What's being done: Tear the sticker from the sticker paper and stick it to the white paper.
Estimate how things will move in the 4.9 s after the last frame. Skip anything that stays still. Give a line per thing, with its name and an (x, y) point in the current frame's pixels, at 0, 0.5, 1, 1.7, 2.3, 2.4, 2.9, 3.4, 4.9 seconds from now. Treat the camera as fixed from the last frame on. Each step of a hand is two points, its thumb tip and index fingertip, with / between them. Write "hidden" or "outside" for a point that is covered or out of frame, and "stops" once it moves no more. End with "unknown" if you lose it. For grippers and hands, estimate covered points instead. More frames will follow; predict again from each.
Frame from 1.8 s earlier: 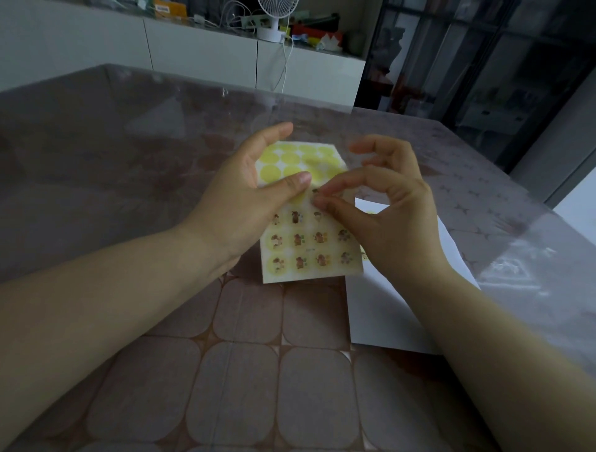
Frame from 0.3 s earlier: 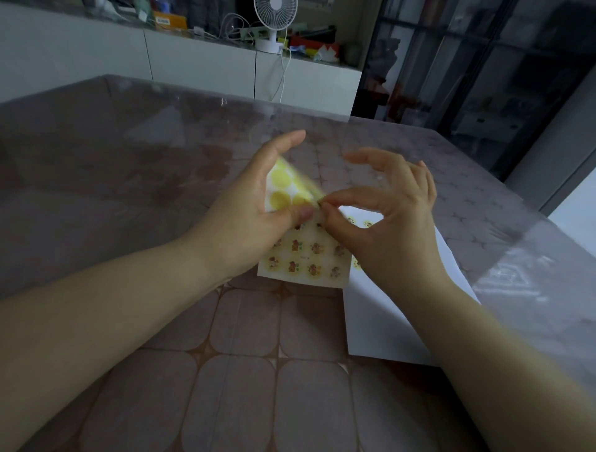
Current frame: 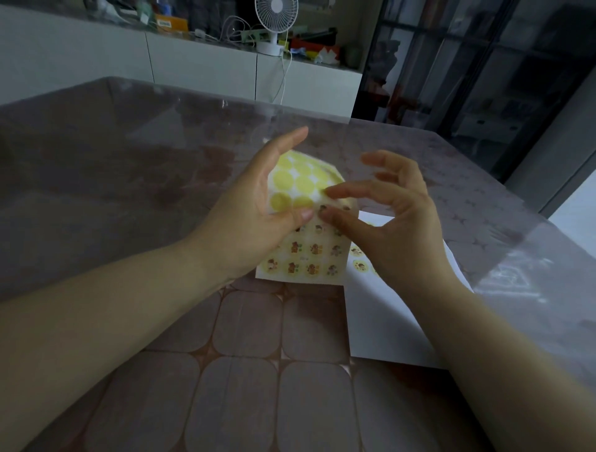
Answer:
yellow sticker sheet: (302, 218) (307, 208) (296, 219) (299, 227) (302, 225) (304, 225) (305, 227) (303, 226) (298, 256)
round cartoon sticker: (322, 209) (319, 209) (338, 187) (402, 273) hidden hidden hidden hidden hidden
round cartoon sticker: (346, 208) (337, 209) (330, 210) (332, 218) (333, 219) (334, 219) (335, 216) (335, 216) (319, 231)
round cartoon sticker: hidden hidden (286, 228) (288, 234) (289, 235) (290, 236) (293, 236) (290, 234) (291, 268)
round cartoon sticker: (319, 228) (314, 223) (307, 230) (310, 237) (311, 238) (312, 238) (315, 238) (312, 235) (310, 259)
round cartoon sticker: hidden hidden (329, 230) (331, 238) (331, 239) (332, 240) (335, 239) (334, 237) (329, 250)
left hand: (316, 214)/(314, 133) (322, 189)/(308, 132) (312, 186)/(293, 132) (308, 192)/(297, 143) (316, 194)/(302, 144) (317, 195)/(303, 147) (321, 197)/(308, 146) (312, 190)/(300, 142) (314, 211)/(309, 222)
right hand: (318, 212)/(326, 190) (315, 205)/(320, 196) (338, 192)/(347, 187) (392, 266)/(396, 263) (337, 214)/(352, 210) (331, 223)/(342, 207) (333, 222)/(334, 207) (331, 222)/(334, 207) (319, 239)/(330, 218)

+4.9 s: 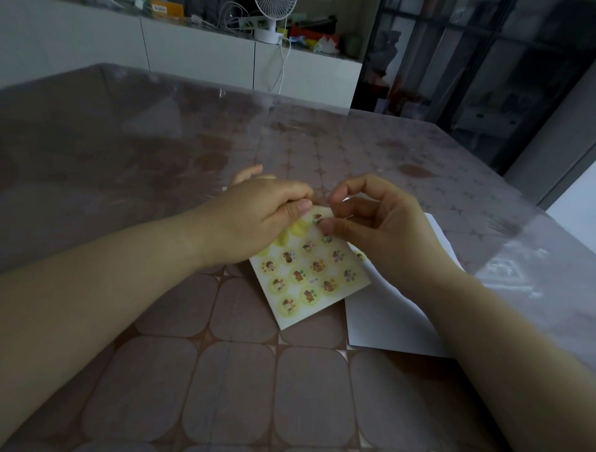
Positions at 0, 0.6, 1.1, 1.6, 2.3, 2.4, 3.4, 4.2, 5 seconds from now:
yellow sticker sheet: (296, 244) (296, 250) (291, 262) (308, 236) (308, 229) (311, 230) (315, 245) (317, 256) (299, 242)
round cartoon sticker: (318, 219) (315, 224) (309, 231) (315, 198) (316, 193) (318, 192) (307, 209) (318, 213) (392, 221)
round cartoon sticker: (268, 266) (275, 281) (283, 299) (333, 270) (340, 259) (344, 257) hidden hidden (334, 258)
round cartoon sticker: (289, 256) (294, 269) (300, 280) (333, 248) hidden hidden hidden hidden (329, 240)
round cartoon sticker: (308, 247) (313, 255) (314, 263) hidden hidden hidden hidden hidden (322, 221)
round cartoon sticker: (327, 239) hidden hidden hidden hidden hidden hidden hidden (315, 202)
left hand: (312, 198)/(307, 211) (316, 210)/(318, 195) (313, 220)/(309, 220) (313, 197)/(315, 179) (313, 182)/(312, 158) (316, 186)/(312, 160) (309, 194)/(313, 177) (321, 232)/(321, 198) (297, 208)/(306, 201)
right hand: (317, 227)/(329, 206) (309, 227)/(319, 213) (303, 238)/(326, 217) (326, 188)/(328, 183) (319, 185)/(325, 187) (319, 186)/(325, 185) (305, 204)/(307, 202) (318, 204)/(320, 209) (385, 216)/(388, 221)

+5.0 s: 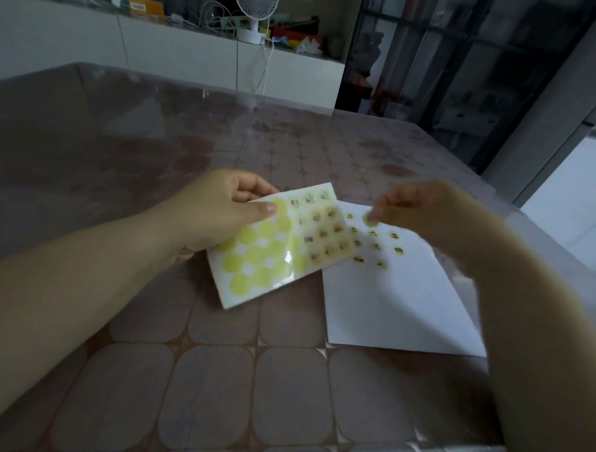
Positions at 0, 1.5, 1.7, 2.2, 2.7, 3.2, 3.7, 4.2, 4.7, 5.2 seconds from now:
yellow sticker sheet: (279, 242) (321, 185) (317, 174) (305, 199) (312, 207) (312, 197) (314, 190) (305, 209) (283, 183) (292, 191)
round cartoon sticker: (371, 220) hidden hidden hidden hidden hidden hidden hidden (407, 270) hidden
round cartoon sticker: (315, 257) (297, 194) (291, 182) (278, 205) (291, 211) (291, 205) (289, 205) (302, 204) (352, 273) (344, 278)
round cartoon sticker: (309, 240) (316, 190) (310, 183) (297, 206) hidden hidden hidden (300, 211) (277, 186) (284, 194)
round cartoon sticker: (303, 221) (334, 187) (329, 182) (315, 206) hidden hidden hidden hidden (295, 188) (303, 197)
round cartoon sticker: (295, 202) hidden (349, 183) hidden hidden hidden hidden hidden (311, 189) (319, 199)
left hand: (277, 209)/(286, 202) (274, 171)/(258, 121) (278, 193)/(260, 151) (282, 201)/(280, 121) (291, 208)/(306, 140) (288, 195)/(301, 131) (285, 194)/(293, 133) (280, 192)/(281, 126) (250, 172)/(250, 115) (259, 180)/(263, 125)
right hand: (364, 215)/(366, 220) (361, 189)/(349, 176) (354, 191)/(346, 178) (323, 201)/(335, 191) (293, 203)/(291, 191) (294, 196)/(291, 187) (293, 197)/(288, 191) (298, 204)/(306, 198) (338, 264)/(342, 262) (328, 278)/(337, 258)

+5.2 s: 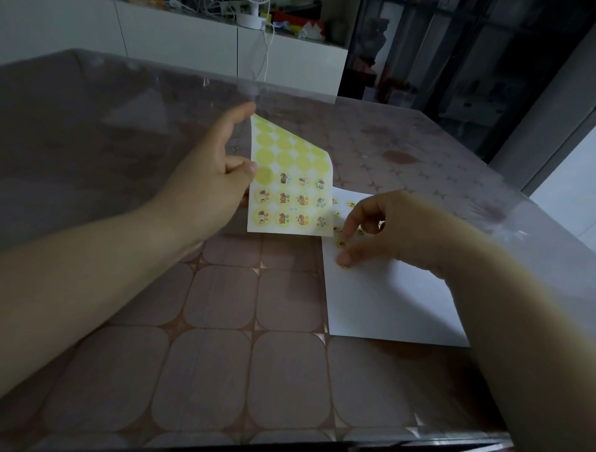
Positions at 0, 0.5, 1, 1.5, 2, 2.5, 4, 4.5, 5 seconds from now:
yellow sticker sheet: (292, 175) (311, 177) (303, 175) (299, 183) (299, 187) (298, 174) (293, 184) (302, 175) (301, 171)
round cartoon sticker: (284, 179) (308, 182) (294, 179) (294, 187) (294, 184) (289, 183) (295, 184) (305, 173) (305, 179)
round cartoon sticker: (303, 182) (308, 184) (314, 186) hidden hidden hidden hidden hidden hidden
round cartoon sticker: (319, 184) (327, 188) (335, 192) (333, 192) hidden hidden hidden hidden hidden
left hand: (258, 164)/(261, 105) (287, 170)/(315, 125) (282, 187)/(314, 143) (300, 170)/(320, 129) (296, 172)/(316, 130) (287, 168)/(304, 128) (294, 184)/(309, 110) (293, 188)/(318, 151) (292, 187)/(315, 158)
right hand: (329, 264)/(338, 244) (308, 187)/(318, 175) (297, 188)/(296, 162) (297, 181)/(296, 163) (297, 177)/(294, 163) (298, 172)/(292, 172) (295, 178)/(298, 171) (312, 170)/(308, 168) (309, 184)/(310, 171)

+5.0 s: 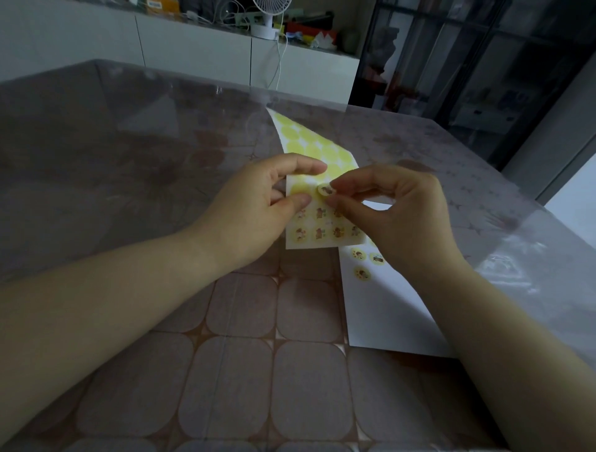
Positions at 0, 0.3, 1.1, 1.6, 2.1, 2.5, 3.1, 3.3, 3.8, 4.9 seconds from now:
yellow sticker sheet: (319, 182) (324, 184) (319, 187) (320, 192) (322, 192) (316, 192) (310, 188) (309, 186) (306, 181) (306, 199)
round cartoon sticker: (326, 190) (333, 193) (387, 276) stops
round cartoon sticker: hidden hidden (347, 189) (348, 194) (351, 188) hidden hidden hidden hidden (340, 200)
left hand: (310, 197)/(334, 169) (320, 199)/(338, 164) (308, 195)/(327, 165) (307, 198)/(327, 171) (306, 198)/(329, 152) (316, 195)/(335, 157) (317, 193)/(332, 164) (321, 189)/(337, 162) (322, 173)/(338, 145) (314, 188)/(328, 169)
right hand: (328, 195)/(330, 182) (329, 188)/(337, 173) (373, 271)/(378, 268) (371, 272)/(377, 268) (363, 237)/(381, 224) (330, 203)/(342, 186) (317, 195)/(328, 175) (319, 192)/(331, 176) (317, 188)/(328, 172) (334, 186)/(337, 183)

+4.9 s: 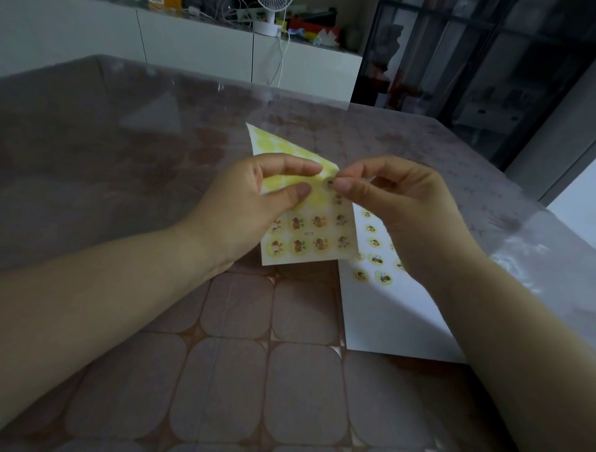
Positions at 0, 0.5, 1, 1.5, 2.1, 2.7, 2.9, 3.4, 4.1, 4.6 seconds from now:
yellow sticker sheet: (304, 198) (304, 197) (303, 197) (303, 195) (305, 194) (303, 197) (302, 198) (298, 205) (292, 205) (304, 205)
round cartoon sticker: (332, 184) (424, 279) (407, 283) stops
round cartoon sticker: (338, 199) (336, 199) (337, 202) (338, 198) (339, 193) (336, 190) (333, 193) (335, 201) (400, 209) (437, 286)
left hand: (312, 186)/(326, 167) (311, 184)/(325, 158) (312, 186)/(325, 162) (319, 182)/(323, 128) (317, 183)/(333, 158) (323, 192)/(332, 179) (322, 190)/(330, 179) (320, 204)/(328, 186) (315, 201)/(322, 183) (309, 201)/(331, 169)
right hand: (331, 186)/(335, 182) (406, 269)/(406, 269) (392, 278)/(399, 276) (377, 219)/(411, 224) (335, 200)/(336, 177) (332, 196)/(338, 166) (331, 197)/(334, 176) (334, 200)/(332, 197) (407, 203)/(389, 204) (427, 279)/(426, 276)

